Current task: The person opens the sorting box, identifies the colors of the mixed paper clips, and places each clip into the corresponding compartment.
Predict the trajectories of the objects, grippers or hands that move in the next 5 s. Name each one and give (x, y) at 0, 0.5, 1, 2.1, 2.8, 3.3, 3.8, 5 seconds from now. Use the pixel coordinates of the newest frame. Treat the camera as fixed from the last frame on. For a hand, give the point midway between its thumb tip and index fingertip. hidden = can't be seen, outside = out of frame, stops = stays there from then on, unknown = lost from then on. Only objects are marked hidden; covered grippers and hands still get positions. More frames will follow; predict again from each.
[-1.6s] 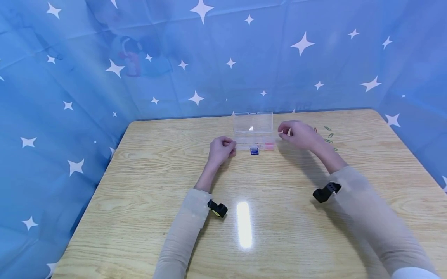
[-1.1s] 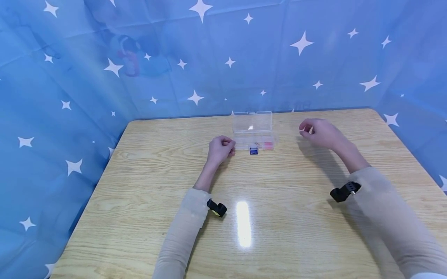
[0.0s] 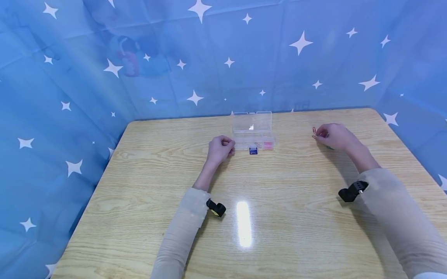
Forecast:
red paper clip: (315, 137) (315, 137) (307, 134) (275, 133) (259, 138) (258, 143) stops
right hand: (323, 137) (323, 137) (315, 135) (284, 133) (267, 138) (266, 139) (273, 135) (313, 128)

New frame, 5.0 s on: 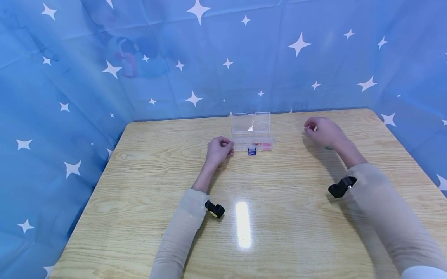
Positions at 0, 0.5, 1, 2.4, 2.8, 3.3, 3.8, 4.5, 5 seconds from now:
red paper clip: (312, 130) (312, 130) (312, 130) (306, 130) (300, 129) (289, 128) (276, 131) (260, 137) (255, 144)
right hand: (311, 129) (320, 129) (319, 131) (317, 131) (311, 130) (301, 130) (287, 132) (269, 138) (266, 141)

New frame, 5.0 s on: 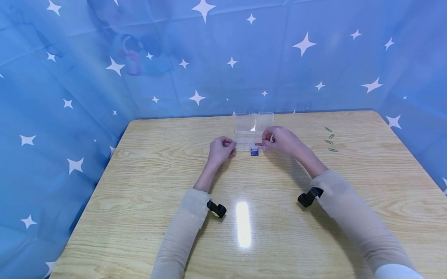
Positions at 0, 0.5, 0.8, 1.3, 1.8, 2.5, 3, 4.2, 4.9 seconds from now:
green paper clip: (333, 150) (333, 150) (333, 150) (333, 150) (333, 150) (333, 150) (333, 150) (326, 144) (302, 136)
right hand: (269, 141) (277, 139) (287, 138) (301, 138) (315, 137) (337, 145) (341, 148) (334, 145) (311, 137)

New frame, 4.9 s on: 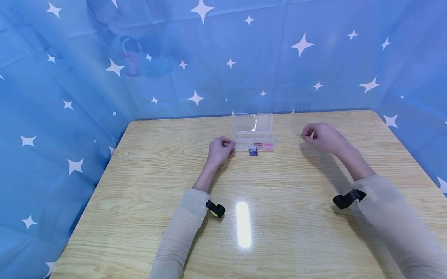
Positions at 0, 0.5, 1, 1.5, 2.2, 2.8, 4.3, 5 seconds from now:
green paper clip: (300, 136) (283, 133) (271, 135) (266, 139) stops
right hand: (309, 136) (292, 134) (280, 135) (275, 135) (285, 134) (305, 133) (335, 141) (332, 140)

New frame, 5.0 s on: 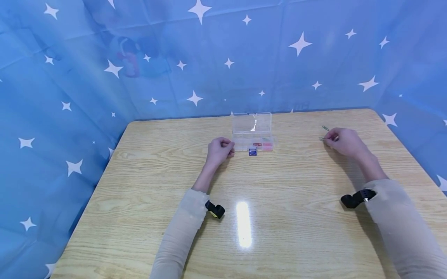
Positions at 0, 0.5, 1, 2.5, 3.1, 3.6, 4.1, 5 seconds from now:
green paper clip: (323, 139) (309, 135) (288, 133) (265, 140) hidden hidden hidden hidden
right hand: (331, 140) (318, 136) (297, 134) (285, 136) (310, 135) (323, 135) (334, 134) (336, 137)

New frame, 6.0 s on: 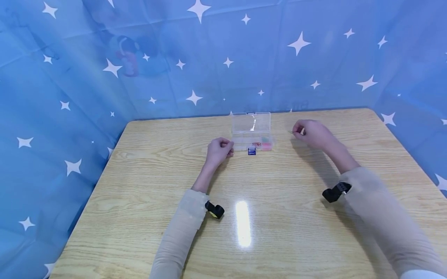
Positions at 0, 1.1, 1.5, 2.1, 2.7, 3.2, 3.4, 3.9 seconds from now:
green paper clip: (291, 133) (265, 137) (265, 139) hidden hidden hidden hidden hidden
right hand: (300, 133) (273, 135) (272, 135) (279, 133) (297, 130) (311, 126) (317, 124) (328, 124)

